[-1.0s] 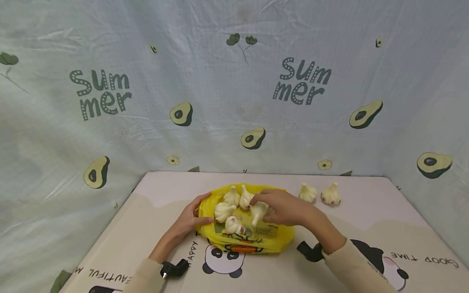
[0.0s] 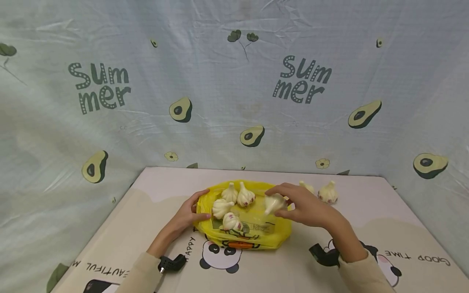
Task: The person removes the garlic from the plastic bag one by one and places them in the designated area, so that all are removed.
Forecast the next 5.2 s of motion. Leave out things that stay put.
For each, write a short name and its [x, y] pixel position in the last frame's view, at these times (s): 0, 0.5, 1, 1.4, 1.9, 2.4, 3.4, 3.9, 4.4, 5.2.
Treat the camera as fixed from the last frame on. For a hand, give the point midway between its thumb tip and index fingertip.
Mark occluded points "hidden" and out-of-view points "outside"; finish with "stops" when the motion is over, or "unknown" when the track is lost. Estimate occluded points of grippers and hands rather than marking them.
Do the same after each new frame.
white garlic bulb: [274, 203] [283, 198] [297, 189] [310, 182] [322, 177] [331, 175] [344, 173] [349, 173] [352, 175] [357, 178]
right hand: [266, 206] [275, 199] [289, 190] [302, 183] [316, 176] [325, 173] [339, 169] [345, 170] [347, 170] [351, 171]

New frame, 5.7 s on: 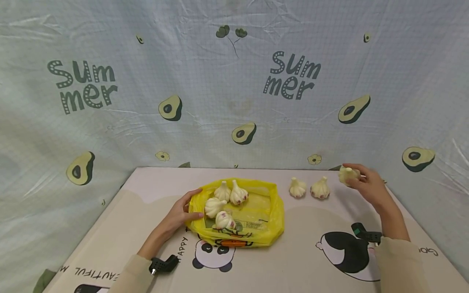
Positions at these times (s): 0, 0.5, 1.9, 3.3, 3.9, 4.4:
white garlic bulb: [349, 176] [348, 181] [346, 186] [343, 189] stops
right hand: [342, 172] [342, 179] [340, 183] stops

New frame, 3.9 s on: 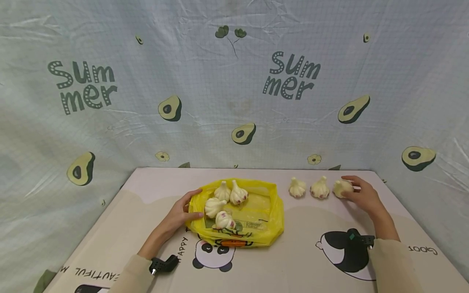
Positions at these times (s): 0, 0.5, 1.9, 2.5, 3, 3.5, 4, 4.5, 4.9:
right hand: [339, 186] [339, 186] [342, 187] [342, 187] [342, 187] [345, 181] [343, 168] [327, 163] [315, 164]

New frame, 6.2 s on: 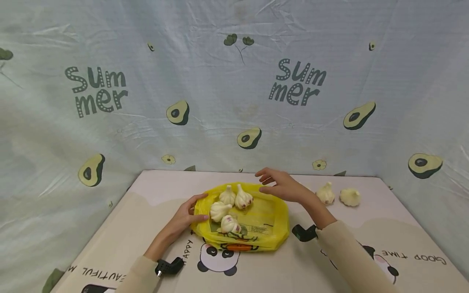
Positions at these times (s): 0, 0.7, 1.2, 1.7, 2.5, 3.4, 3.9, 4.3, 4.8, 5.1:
white garlic bulb: [243, 199] [242, 198] [242, 200] [240, 203] [241, 204] [246, 194] [252, 193] [263, 194] [273, 197] [276, 195]
right hand: [254, 184] [239, 194] [238, 196] [237, 201] [235, 203] [239, 195] [246, 192] [256, 194] [266, 196] [270, 194]

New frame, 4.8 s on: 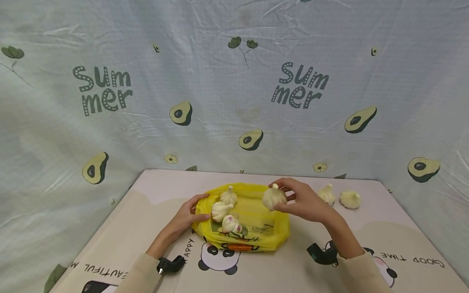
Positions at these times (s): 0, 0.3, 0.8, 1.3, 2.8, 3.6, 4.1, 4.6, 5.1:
white garlic bulb: [274, 198] [277, 196] [284, 193] [290, 191] [307, 185] [313, 183] [317, 181] [327, 179] [337, 178]
right hand: [268, 197] [271, 195] [279, 191] [284, 190] [302, 183] [309, 180] [313, 180] [324, 179] [334, 177]

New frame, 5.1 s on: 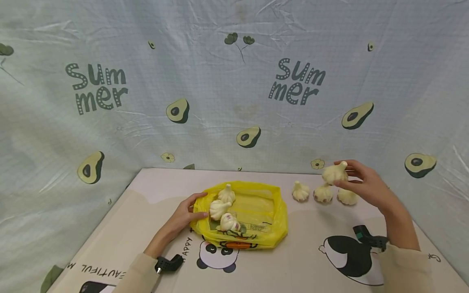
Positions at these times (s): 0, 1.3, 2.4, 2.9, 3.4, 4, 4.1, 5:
white garlic bulb: [335, 174] [363, 177] [381, 186] [378, 190] [375, 194] stops
right hand: [332, 173] [358, 175] [377, 183] [379, 189] [377, 192] [383, 195] [382, 195] [379, 197]

